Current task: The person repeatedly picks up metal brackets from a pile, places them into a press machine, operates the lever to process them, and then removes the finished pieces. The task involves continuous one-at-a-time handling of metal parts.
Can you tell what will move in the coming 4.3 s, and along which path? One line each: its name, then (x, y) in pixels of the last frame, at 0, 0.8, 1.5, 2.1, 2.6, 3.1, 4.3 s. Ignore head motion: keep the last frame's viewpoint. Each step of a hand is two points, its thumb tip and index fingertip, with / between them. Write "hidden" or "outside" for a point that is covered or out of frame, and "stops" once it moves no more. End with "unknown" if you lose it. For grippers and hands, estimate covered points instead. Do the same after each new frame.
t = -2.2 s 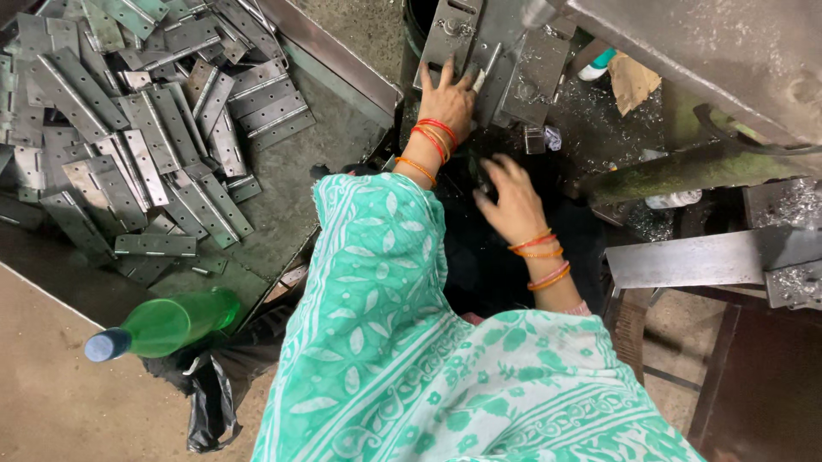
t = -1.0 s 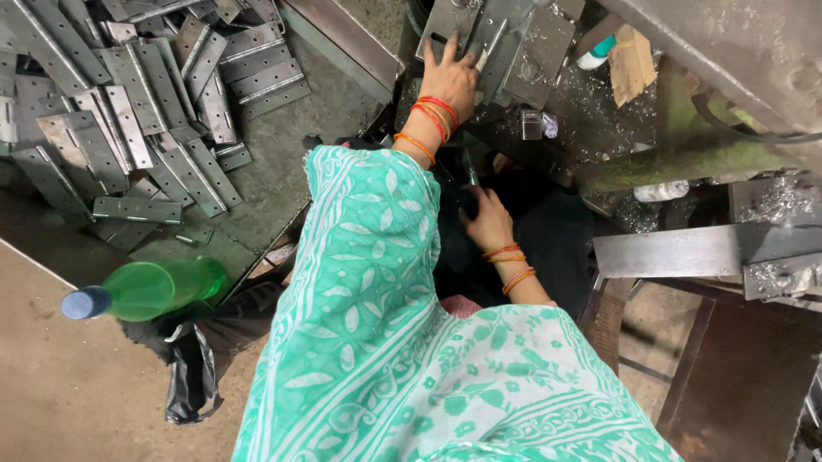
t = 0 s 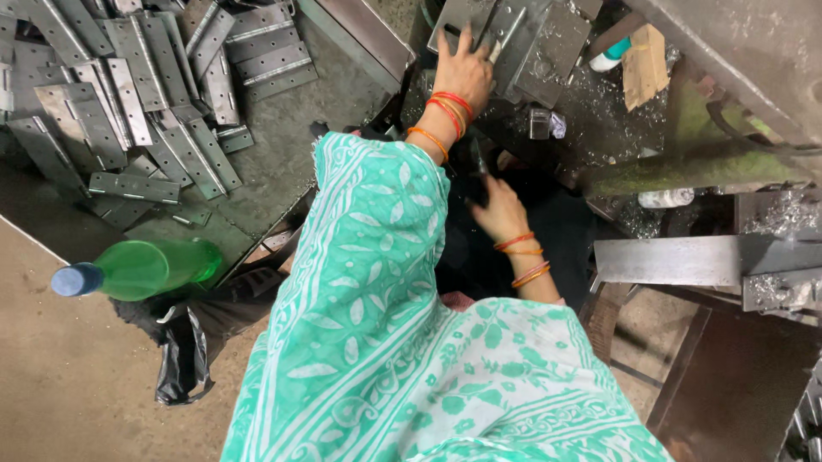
metal crank lever with black knob: (479, 169) (472, 180) (477, 185) (489, 169) (481, 181) (472, 135) (473, 145)
steel hinge with holes: (509, 35) (513, 25) (524, 24) (526, 8) (528, 3) stops
steel hinge with holes: (276, 72) (276, 72) (276, 72) (276, 72) (276, 72) (279, 66) (336, 78)
left hand: (488, 79)/(486, 60) (495, 62)/(492, 53) (512, 50)/(511, 35) (513, 39)/(508, 28) (515, 24)/(507, 12) (303, 61)/(286, 28) (330, 83)/(321, 41)
right hand: (469, 202)/(479, 175) (457, 212)/(464, 188) (459, 216)/(468, 189) (477, 197)/(485, 174) (465, 207)/(475, 178) (482, 179)/(486, 158) (469, 190)/(474, 169)

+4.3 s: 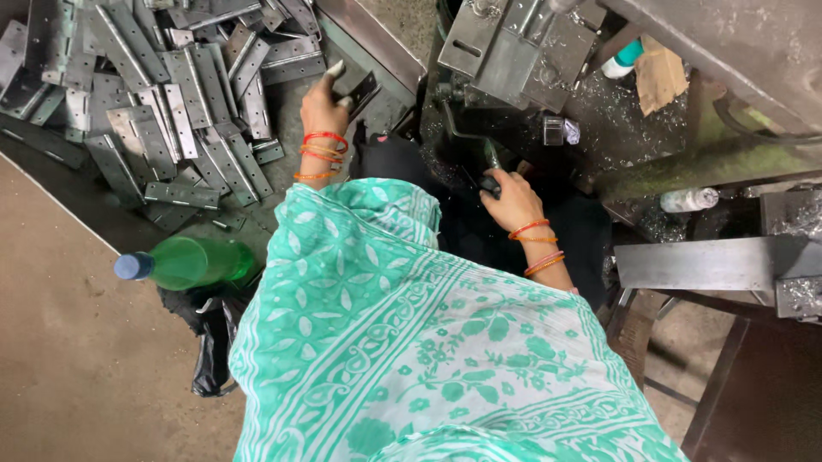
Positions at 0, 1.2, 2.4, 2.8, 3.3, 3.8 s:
metal crank lever with black knob: (485, 151) (496, 160) (494, 162) (490, 185) (497, 162) (490, 187)
steel hinge with holes: (356, 94) (519, 46) (522, 46) (527, 35) stops
left hand: (351, 98)/(343, 61) (503, 86)/(507, 61) (502, 77)/(504, 61) (517, 64)/(514, 58) (514, 57)/(516, 44) (518, 57)/(518, 46)
right hand: (483, 194)/(488, 175) (489, 191)/(502, 170) (486, 196)/(495, 172) (477, 216)/(483, 192) (494, 192)/(506, 174) (476, 216)/(484, 193)

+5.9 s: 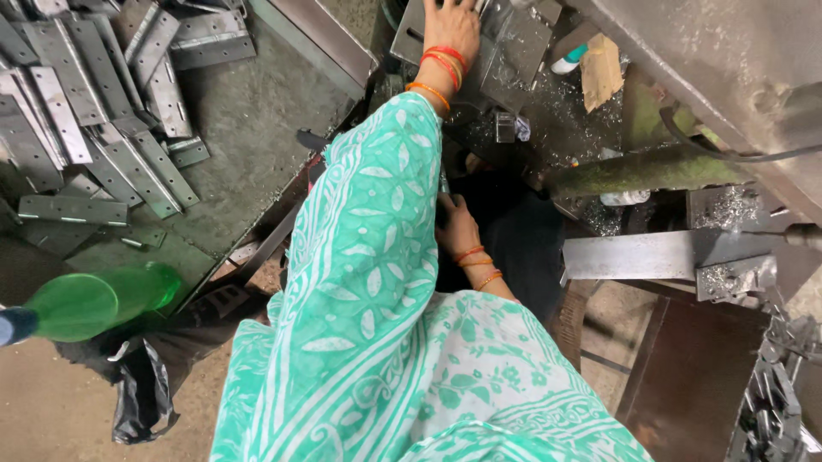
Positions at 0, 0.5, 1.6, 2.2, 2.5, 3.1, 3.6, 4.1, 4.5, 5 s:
metal crank lever with black knob: (444, 187) (444, 164) (455, 187) (455, 187) (455, 187) (437, 182) (436, 187) (450, 165) (440, 185) (447, 180)
steel hinge with holes: hidden (465, 44) (479, 96) (457, 60) (455, 61) (459, 52) (469, 27) (480, 13) (478, 19) (484, 4)
right hand: (431, 220)/(439, 194) (435, 198)/(444, 174) (488, 115)/(505, 99) (446, 123)/(446, 98) (445, 157)/(450, 139) (421, 218)/(427, 193) (422, 221)/(429, 195) (443, 198)/(451, 176) (427, 218)/(433, 194) (436, 215)/(442, 188)

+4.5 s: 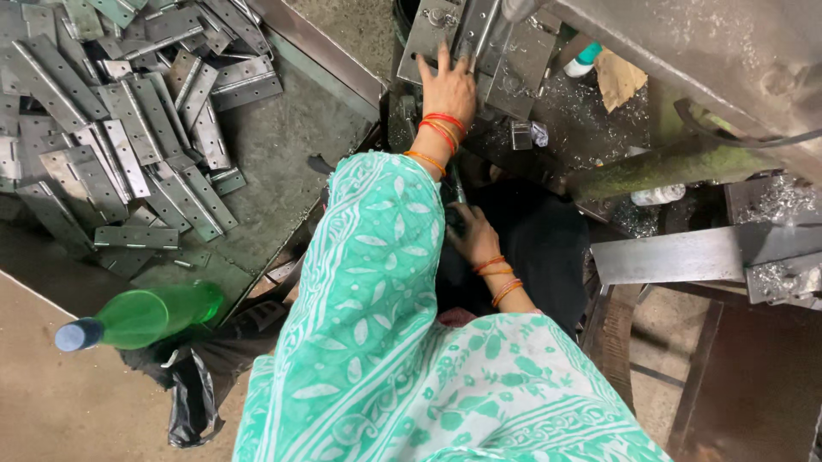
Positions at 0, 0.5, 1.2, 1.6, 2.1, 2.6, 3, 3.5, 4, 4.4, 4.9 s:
metal crank lever with black knob: (457, 195) (464, 190) (464, 165) (447, 155) (443, 151) (449, 159) (455, 159) (465, 166) (468, 175) (466, 172) (460, 198)
steel hinge with holes: (483, 33) (488, 19) (489, 7) (489, 7) (489, 7) (489, 7) (489, 7) (489, 7) (489, 7) hidden hidden
steel hinge with holes: (211, 137) (211, 137) (211, 137) (211, 137) (233, 163) (323, 146) (319, 134) (460, 71) (481, 76) (476, 58) (489, 36)
left hand: (471, 87)/(467, 74) (480, 59)/(473, 41) (446, 28)/(428, 9) (210, 165)/(179, 166) (257, 173)/(227, 182) (312, 151)/(306, 136) (311, 124)/(306, 91) (427, 60)/(437, 27) (477, 126)/(463, 101) (475, 114)/(460, 86) (471, 100)/(469, 80)
right hand: (449, 229)/(453, 204) (457, 225)/(462, 198) (479, 188)/(484, 165) (474, 181)/(478, 160) (471, 180)/(475, 161) (472, 182)/(476, 162) (467, 188)/(471, 168) (462, 198)/(467, 175) (461, 207)/(473, 180) (460, 207)/(473, 181) (451, 230)/(454, 204)

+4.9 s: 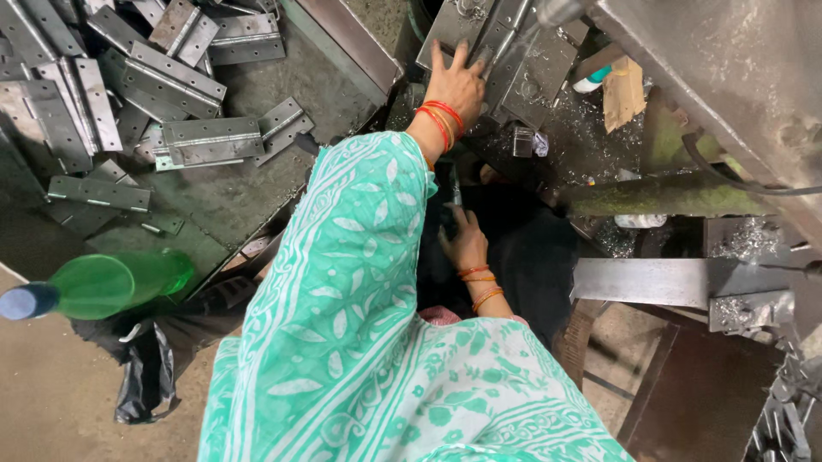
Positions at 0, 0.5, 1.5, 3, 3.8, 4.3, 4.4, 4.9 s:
metal crank lever with black knob: (455, 199) (468, 177) (453, 195) (456, 206) (461, 184) (465, 178) (467, 186) (467, 186)
steel hinge with holes: (506, 38) (504, 36) (502, 41) (508, 36) (486, 73) (495, 73) (492, 78) (538, 87)
left hand: (478, 101)/(478, 80) (486, 79)/(484, 70) (487, 77)/(484, 67) (501, 53)/(492, 45) (469, 115)/(464, 99) (485, 93)/(487, 74) (480, 95)/(485, 73) (486, 64)/(487, 37)
right hand: (439, 229)/(446, 204) (459, 209)/(472, 186) (440, 229)/(447, 204) (434, 233)/(451, 206) (452, 214)/(460, 187) (460, 198)/(470, 172) (478, 183)/(493, 159) (549, 128)/(562, 125)

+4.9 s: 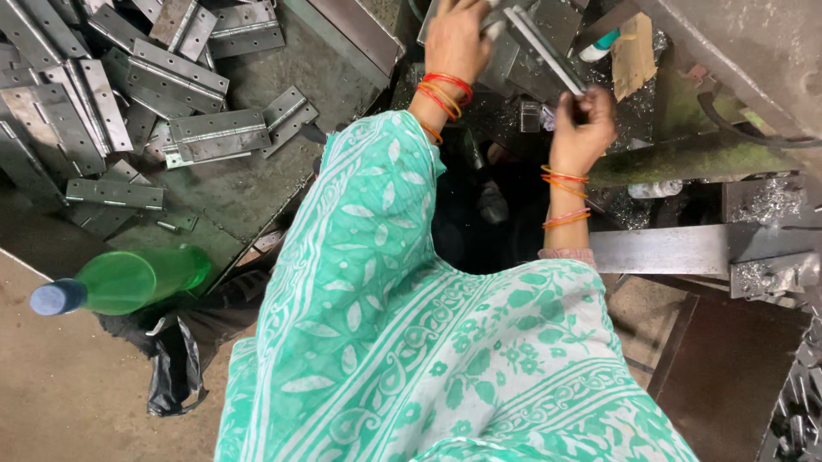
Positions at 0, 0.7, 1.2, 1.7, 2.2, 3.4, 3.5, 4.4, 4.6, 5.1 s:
metal crank lever with black knob: (478, 164) (470, 162) (472, 158) (470, 165) (466, 182) (476, 143) (471, 141) (466, 140) (465, 143) (458, 143)
steel hinge with holes: (545, 54) (497, 29) (502, 16) (501, 17) (508, 18) outside stops
short steel hinge: (289, 118) (289, 118) (289, 118) (289, 118) (289, 118) (289, 118) (289, 118) (289, 118) (284, 115) (352, 17)
left hand: (490, 35)/(490, 6) (472, 72)/(476, 58) (485, 50)/(484, 36) (486, 50)/(484, 40) (495, 45)/(491, 39) unknown
right hand: (558, 98)/(572, 93) (459, 199)/(467, 167) (465, 189)/(474, 170) (460, 198)/(468, 172) (449, 210)/(457, 190) (479, 178)/(484, 155) (478, 175)/(483, 152) (467, 181)/(470, 158) (461, 186)/(465, 163) (445, 189)/(453, 167)

